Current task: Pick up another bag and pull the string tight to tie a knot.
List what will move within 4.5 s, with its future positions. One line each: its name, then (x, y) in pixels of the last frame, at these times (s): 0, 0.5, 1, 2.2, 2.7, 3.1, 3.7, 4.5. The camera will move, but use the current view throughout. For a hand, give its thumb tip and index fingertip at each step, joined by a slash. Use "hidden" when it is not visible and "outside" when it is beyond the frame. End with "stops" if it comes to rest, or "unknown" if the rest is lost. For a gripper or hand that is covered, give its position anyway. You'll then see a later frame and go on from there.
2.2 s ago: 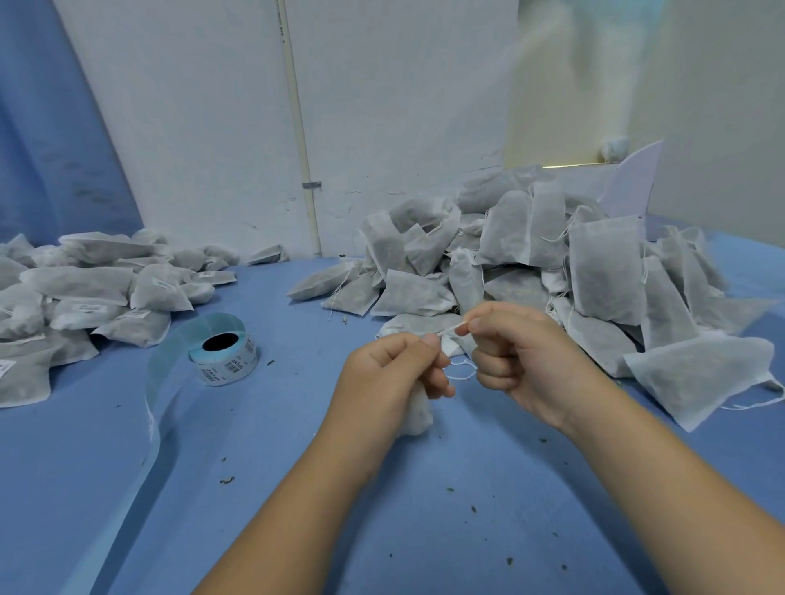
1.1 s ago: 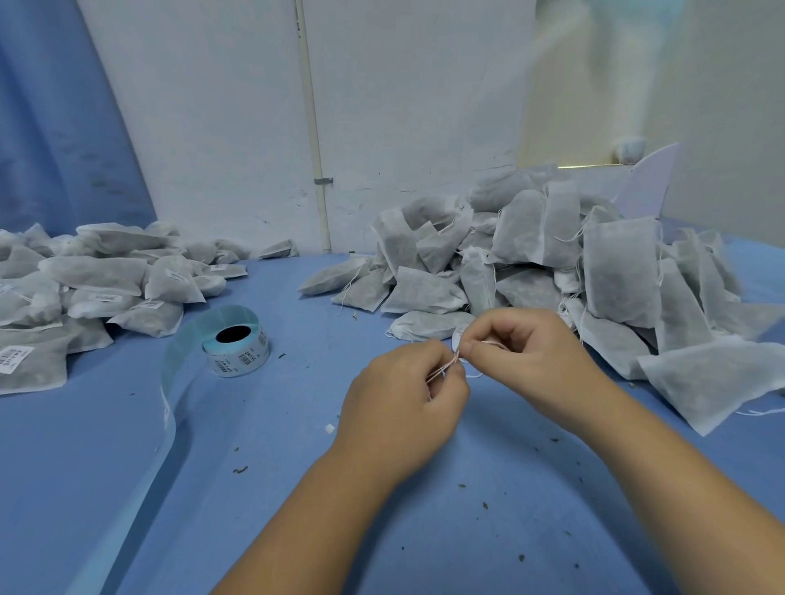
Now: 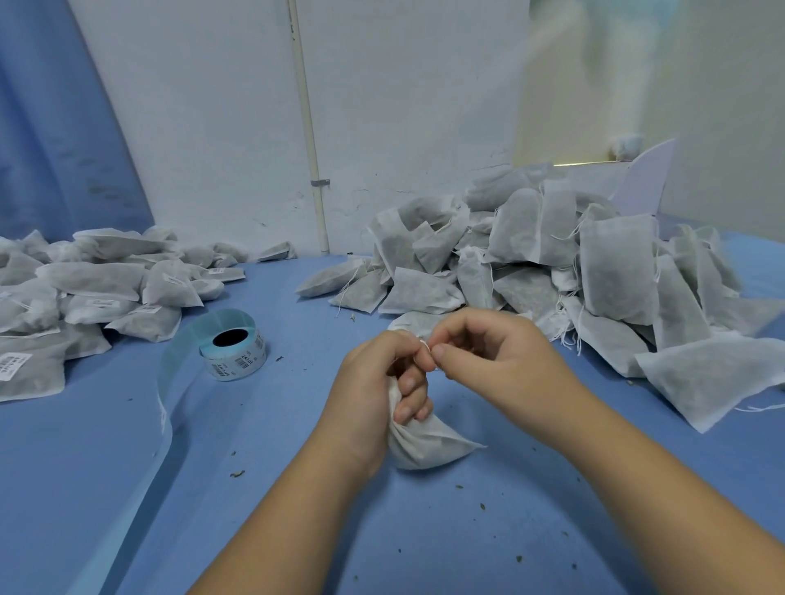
left hand: (421, 351)/(428, 373) (434, 383)/(438, 406) (441, 360)/(444, 380) (431, 336)/(437, 374) (443, 363)/(441, 381) (445, 362)/(443, 384) (438, 355)/(442, 371) (429, 350)/(439, 370)
right hand: (429, 349)/(426, 356) (442, 387)/(437, 391) (455, 383)/(448, 388) (442, 359)/(426, 349) (447, 365)/(439, 367) (443, 363)/(437, 364) (438, 354)/(444, 347) (433, 352)/(434, 367)

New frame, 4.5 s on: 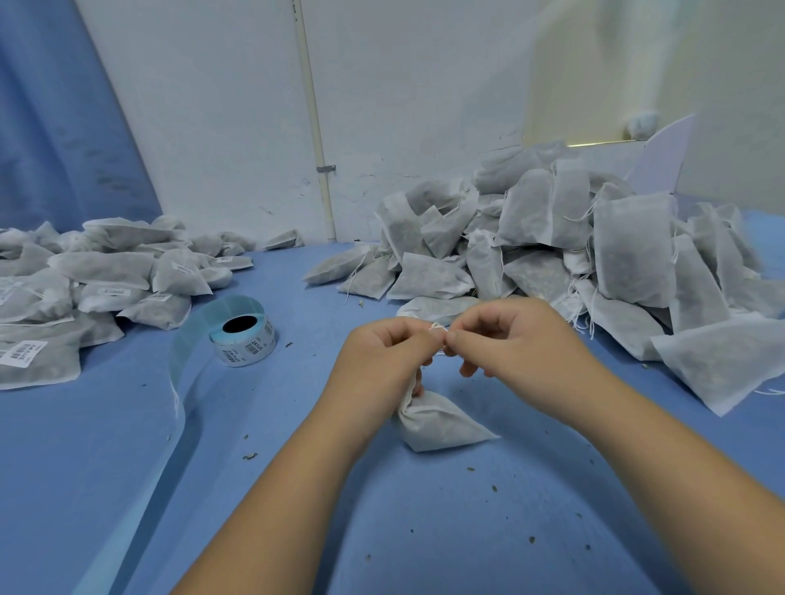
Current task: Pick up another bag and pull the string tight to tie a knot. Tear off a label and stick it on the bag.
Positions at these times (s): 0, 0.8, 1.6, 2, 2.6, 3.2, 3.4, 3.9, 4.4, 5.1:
white drawstring sachet bag: (435, 420) (416, 414) (425, 409) (404, 420) (409, 383) (403, 374) (406, 365) (397, 346) (203, 316) (113, 373)
label roll with blue backing strip: (243, 337) (243, 337) (243, 337) (243, 337) (243, 337) (243, 337) (243, 337) (243, 337) (243, 337) (212, 336)
left hand: (439, 333)/(450, 353) (410, 316)/(417, 346) (450, 390)/(467, 363) (432, 340)/(464, 383) (398, 341)/(386, 366) (392, 328)/(413, 349) (402, 344)/(417, 357) (409, 356)/(411, 354) (203, 328)/(212, 314) (104, 373)/(57, 303)
right hand: (443, 334)/(445, 350) (459, 342)/(464, 357) (529, 290)/(522, 300) (548, 280)/(540, 288) (437, 352)/(441, 356) (428, 378)/(427, 379) (427, 374)/(420, 370) (429, 373)/(403, 344) (311, 377)/(285, 370) (192, 400)/(188, 380)

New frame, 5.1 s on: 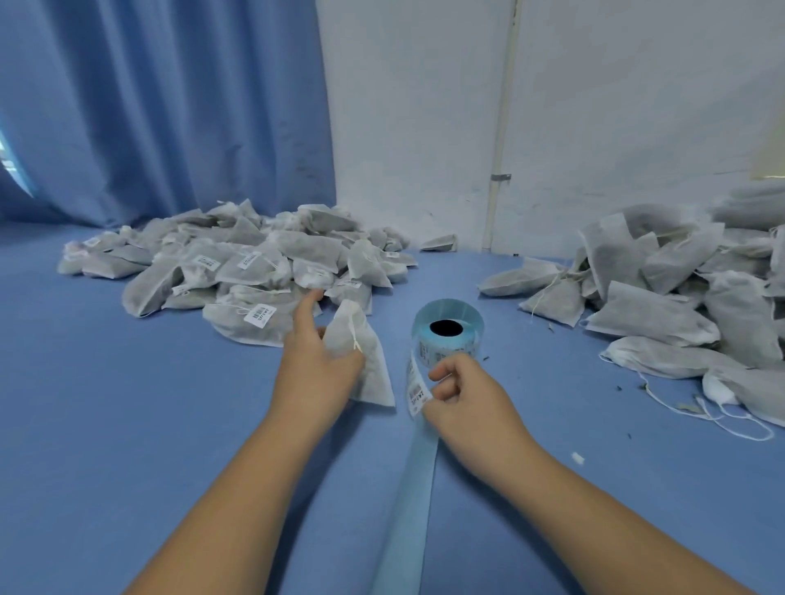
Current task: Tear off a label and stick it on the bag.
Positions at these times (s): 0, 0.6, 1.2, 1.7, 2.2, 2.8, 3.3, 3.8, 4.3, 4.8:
white drawstring sachet bag: (358, 356) (396, 373) (405, 352) (413, 351) (420, 352) (423, 355) (424, 357) (417, 359) (398, 352) (389, 340)
white barcode label: (417, 395) (445, 357) (438, 362) (451, 356) (453, 358) (455, 360) (457, 360) (458, 358) (459, 360) (515, 367)
label roll with blue backing strip: (446, 340) (466, 331) (462, 332) (461, 334) (462, 338) (461, 339) (461, 339) (455, 339) (452, 337) (452, 344)
left hand: (351, 355)/(326, 282) (388, 379)/(409, 385) (410, 379)/(418, 385) (422, 387)/(434, 381) (425, 388)/(442, 385) (424, 391)/(440, 391) (427, 392)/(442, 394) (422, 391)/(440, 394) (404, 375)/(416, 382) (381, 334)/(406, 338)
right hand: (424, 400)/(425, 379) (457, 388)/(461, 367) (447, 391)/(442, 365) (435, 381)/(434, 374) (437, 387)/(431, 388) (437, 393)/(437, 399) (439, 389)/(441, 400) (450, 391)/(449, 398) (482, 367)/(476, 376) (540, 369)/(531, 376)

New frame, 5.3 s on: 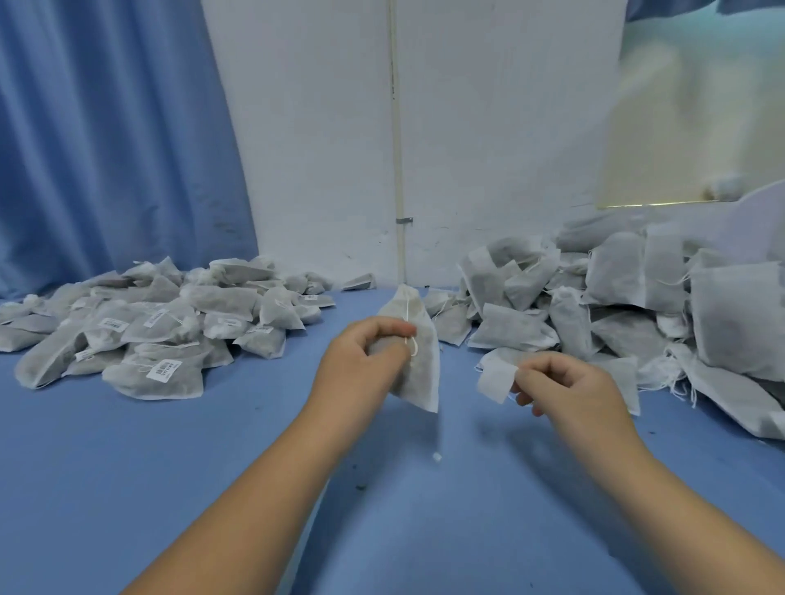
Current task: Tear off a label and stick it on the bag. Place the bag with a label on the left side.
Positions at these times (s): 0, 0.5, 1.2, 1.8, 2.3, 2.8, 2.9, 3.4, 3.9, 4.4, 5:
white drawstring sachet bag: (411, 350) (502, 399) (500, 411) (493, 407) (497, 408) (498, 413) (501, 411) (516, 410) (512, 410) (483, 396) (291, 375)
white barcode label: (497, 379) (539, 374) (524, 386) (501, 396) (498, 394) (494, 404) (497, 402) (511, 400) (503, 398) (482, 388) (289, 356)
left hand: (403, 346)/(417, 330) (498, 396)/(508, 380) (500, 411)/(510, 376) (515, 416)/(505, 372) (492, 390)/(476, 357) (482, 388)/(481, 378) (487, 386)/(483, 382) (516, 408)/(504, 387) (520, 411)/(510, 396) (467, 376)/(479, 365) (211, 348)/(219, 347)
right hand: (513, 380)/(507, 385) (559, 378)/(557, 381) (539, 386)/(539, 394) (510, 411)/(496, 406) (521, 393)/(508, 381) (492, 415)/(493, 405) (494, 405)/(494, 406) (516, 379)/(512, 405) (516, 397)/(504, 402) (488, 404)/(478, 388) (298, 370)/(303, 377)

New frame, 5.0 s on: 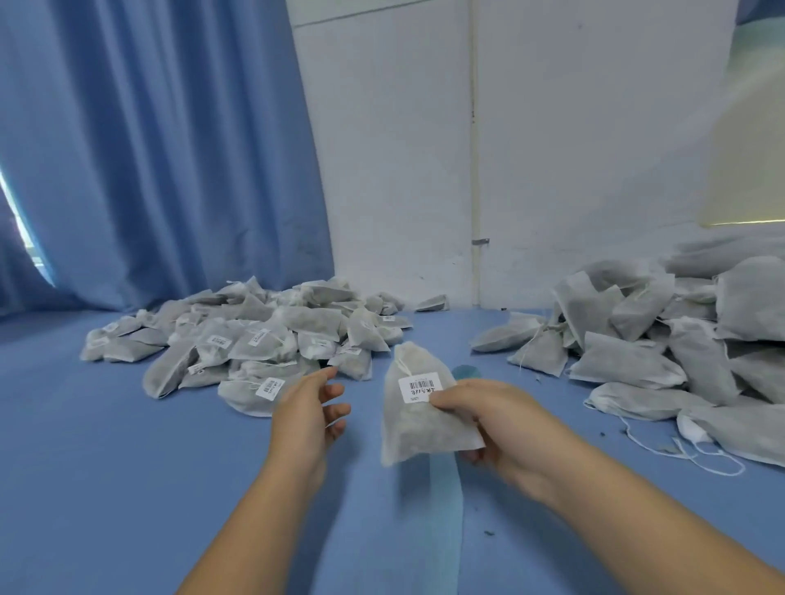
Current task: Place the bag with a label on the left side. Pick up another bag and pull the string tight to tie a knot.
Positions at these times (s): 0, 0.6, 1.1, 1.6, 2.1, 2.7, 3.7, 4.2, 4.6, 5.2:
white drawstring sachet bag: (423, 409) (235, 279) hidden hidden hidden hidden hidden hidden hidden hidden
white drawstring sachet bag: (740, 431) (740, 431) (740, 431) (740, 431) (728, 422) (733, 432) (651, 444) (643, 448) (644, 472) (628, 521)
left hand: (331, 373)/(337, 372) (292, 399)/(303, 393) (352, 371)/(375, 367) (582, 395)/(597, 389) (634, 449)/(659, 441) (639, 445)/(663, 429) (677, 415)/(687, 421) (669, 413)/(679, 418) (654, 427)/(689, 410) (691, 441)/(736, 453)
right hand: (429, 403)/(436, 411) (277, 277)/(280, 282) (380, 357)/(368, 353) (666, 438)/(642, 435) (741, 431)/(728, 420) (756, 419)/(757, 430) (726, 410)/(713, 417) (707, 415)/(701, 425) (734, 422)/(740, 434) (718, 441)/(747, 461)

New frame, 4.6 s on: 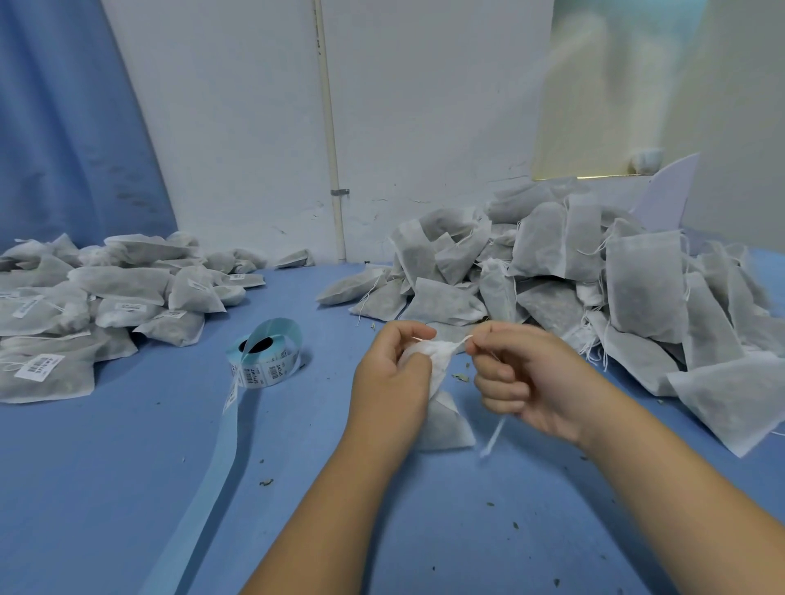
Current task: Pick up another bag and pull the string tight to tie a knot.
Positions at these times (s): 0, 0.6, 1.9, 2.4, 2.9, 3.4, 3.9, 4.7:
white drawstring sachet bag: (439, 399) (420, 443) (415, 448) (418, 446) (419, 446) (414, 449) (415, 452) (417, 456)
left hand: (419, 357)/(438, 337) (439, 366)/(465, 371) (452, 370)/(476, 386) (454, 365)/(465, 389) (444, 359)/(445, 384) (451, 357)/(462, 379) (455, 344)/(468, 371) (452, 346)/(450, 381)
right hand: (470, 344)/(470, 354) (459, 363)/(470, 376) (469, 361)/(470, 373) (462, 348)/(466, 350) (448, 355)/(444, 364) (462, 363)/(463, 379) (459, 350)/(460, 356) (448, 366)/(442, 371)

